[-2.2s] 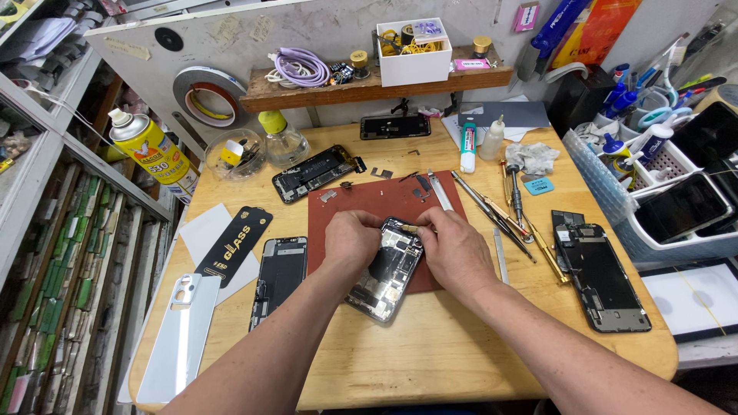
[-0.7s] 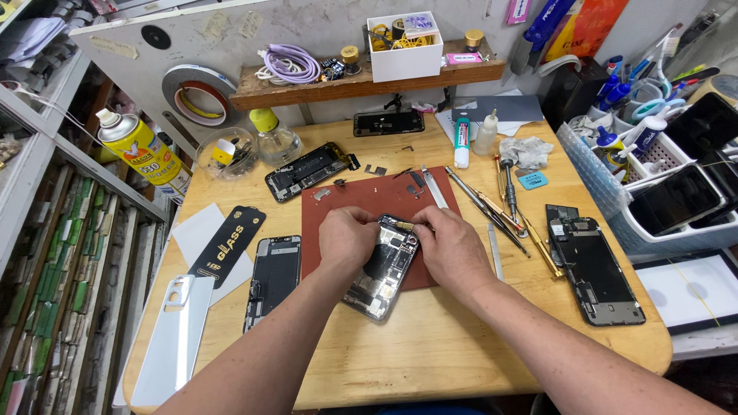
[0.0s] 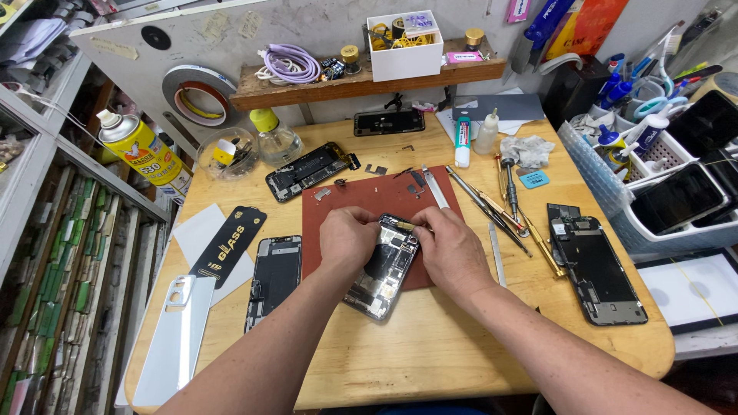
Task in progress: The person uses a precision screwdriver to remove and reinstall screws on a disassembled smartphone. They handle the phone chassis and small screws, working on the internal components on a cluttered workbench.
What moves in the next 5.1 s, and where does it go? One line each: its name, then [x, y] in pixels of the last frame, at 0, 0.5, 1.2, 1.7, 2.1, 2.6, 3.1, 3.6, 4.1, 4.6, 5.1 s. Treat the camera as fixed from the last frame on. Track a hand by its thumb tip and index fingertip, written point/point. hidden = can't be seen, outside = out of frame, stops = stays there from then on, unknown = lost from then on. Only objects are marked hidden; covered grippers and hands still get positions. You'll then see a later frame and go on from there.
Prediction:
gold precision screwdriver with purple cap: [407, 226] [407, 225] [414, 226] [404, 225] [402, 225] [416, 222] [406, 206] [398, 202] [400, 208] [406, 212] [396, 217]
left hand: [376, 226]/[374, 222] [376, 226]/[375, 222] [374, 226]/[373, 222] [375, 227]/[374, 222] [377, 226]/[374, 222] [424, 268]/[377, 240] [408, 254]/[374, 253] [400, 253]/[376, 260] [400, 251]/[374, 260] [404, 254]/[373, 253] [408, 258]/[376, 254]
right hand: [417, 229]/[420, 226] [417, 227]/[420, 224] [409, 231]/[422, 220] [409, 225]/[422, 228] [406, 226]/[421, 229] [413, 226]/[421, 215] [405, 208]/[401, 198] [391, 208]/[391, 195] [393, 213]/[398, 198] [398, 216]/[405, 205] [399, 212]/[413, 210]

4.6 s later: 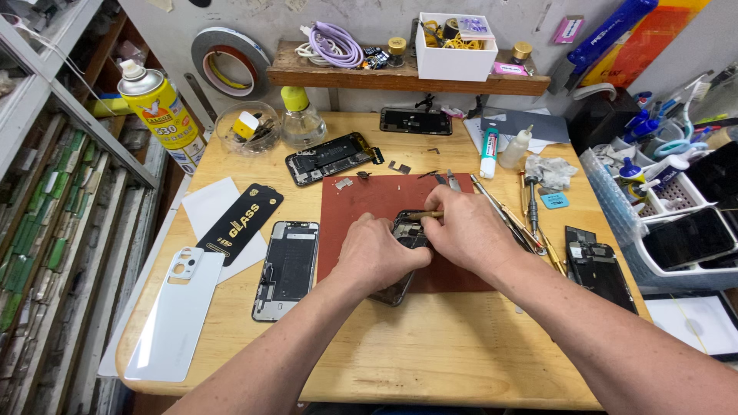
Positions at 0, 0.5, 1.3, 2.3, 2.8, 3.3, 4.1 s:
gold precision screwdriver with purple cap: [431, 214] [420, 218] hidden [466, 209] [442, 194] [432, 197] [435, 194]
left hand: [426, 256]/[390, 251] [428, 260]/[392, 252] [426, 259]/[391, 250] [431, 277]/[392, 241] [385, 239]/[390, 230] stops
right hand: [424, 217]/[430, 207] [424, 213]/[436, 213] [418, 208]/[425, 207] [475, 184]/[465, 194] [428, 200]/[436, 197] [424, 206]/[431, 200] [422, 205]/[432, 200]

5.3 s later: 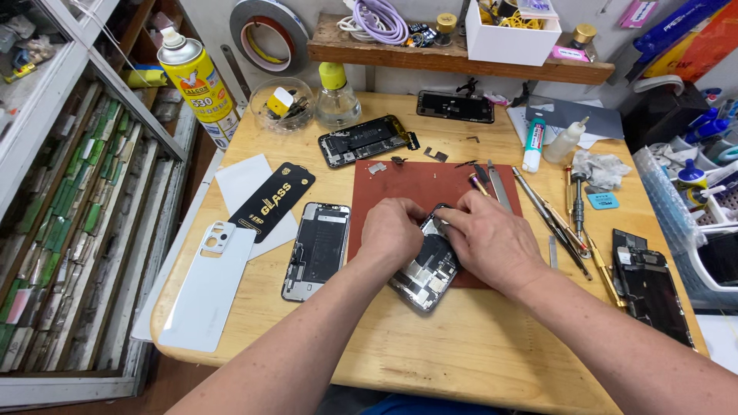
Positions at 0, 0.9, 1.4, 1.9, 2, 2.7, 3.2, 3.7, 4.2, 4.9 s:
opened smartphone chassis with round charging coil: [429, 259] [429, 260] [431, 260] [434, 259] [432, 259] [430, 260] [430, 261] [429, 262] [434, 259] [426, 240]
right hand: [446, 228]/[439, 215] [446, 227]/[444, 209] [439, 220]/[451, 213] [442, 216]/[452, 217] [441, 215]/[450, 214] [452, 231]/[438, 214] [451, 235]/[440, 218] [452, 236]/[442, 220] [453, 223]/[449, 206] [451, 210]/[450, 205]

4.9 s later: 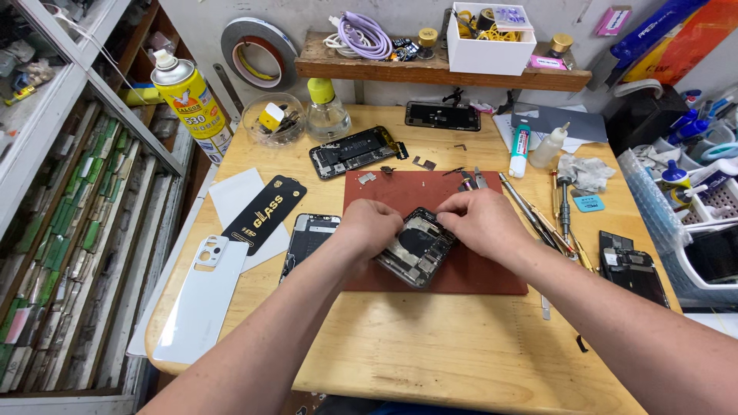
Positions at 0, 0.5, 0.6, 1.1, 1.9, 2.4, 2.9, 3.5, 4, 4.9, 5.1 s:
opened smartphone chassis with round charging coil: [416, 248] [414, 238] [415, 239] [417, 236] [411, 234] [404, 240] [416, 244] [436, 262] [443, 266] stops
left hand: [402, 224]/[403, 225] [396, 210]/[398, 216] [398, 212]/[399, 216] [399, 209]/[399, 216] [394, 209]/[393, 211] [396, 214]/[394, 214] [400, 223]/[410, 209] [416, 240]/[440, 214] [420, 243]/[445, 216] stops
right hand: [440, 218]/[439, 212] [418, 213]/[421, 213] [417, 213]/[422, 212] [419, 211]/[422, 211] [430, 216]/[420, 211] [427, 220]/[416, 215] [428, 201]/[423, 191] [442, 196]/[440, 194] [452, 196]/[450, 193] [451, 202]/[446, 202] [449, 208]/[441, 201]

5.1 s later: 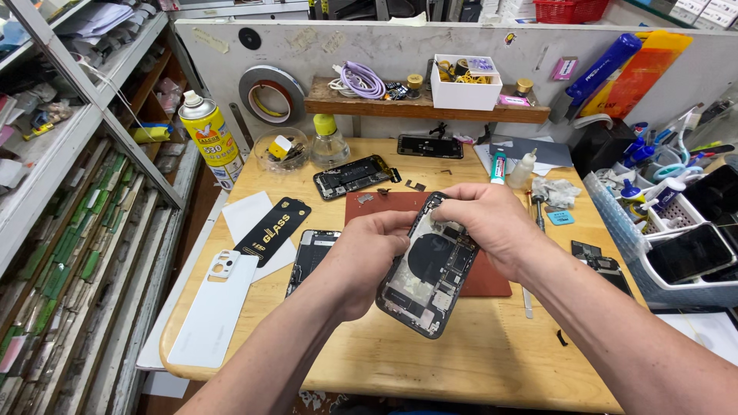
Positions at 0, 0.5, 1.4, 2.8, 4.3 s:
opened smartphone chassis with round charging coil: [429, 264] [432, 264] [431, 267] [417, 285] [404, 278]
left hand: [414, 240]/[430, 224] [417, 242]/[431, 222] [418, 242]/[432, 224] [414, 248]/[412, 251] [394, 253]/[396, 259]
right hand: [434, 212]/[427, 208] [438, 210]/[434, 206] [439, 212]/[436, 208] [431, 249]/[434, 258] [428, 273]/[417, 265]

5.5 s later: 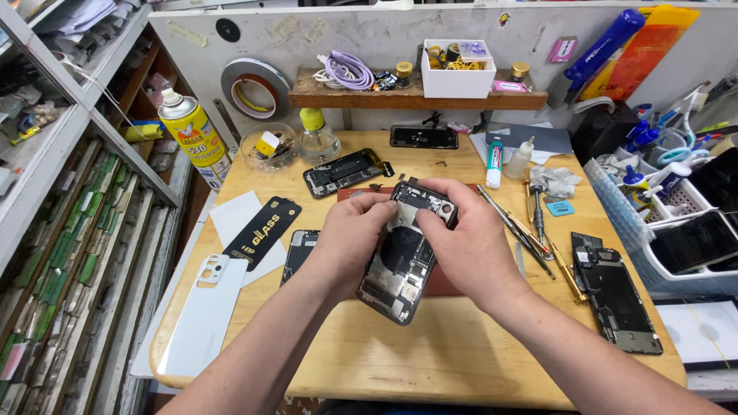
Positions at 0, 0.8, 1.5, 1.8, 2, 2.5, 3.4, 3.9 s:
opened smartphone chassis with round charging coil: [405, 252] [418, 240] [424, 249] [426, 251] [427, 252] [430, 255] [429, 268] [415, 280]
left hand: [393, 206]/[405, 205] [411, 190]/[421, 195] [412, 221]/[422, 215] [414, 230]/[424, 209] [418, 228]/[428, 206] [421, 229]/[430, 207] [422, 238]/[429, 218] [406, 254]/[412, 248]
right hand: [422, 213]/[422, 185] [436, 208]/[442, 181] [445, 206]/[449, 182] [433, 202]/[429, 192] [433, 200]/[430, 195] [435, 200]/[433, 198] [432, 212]/[432, 208] [464, 221]/[460, 214]

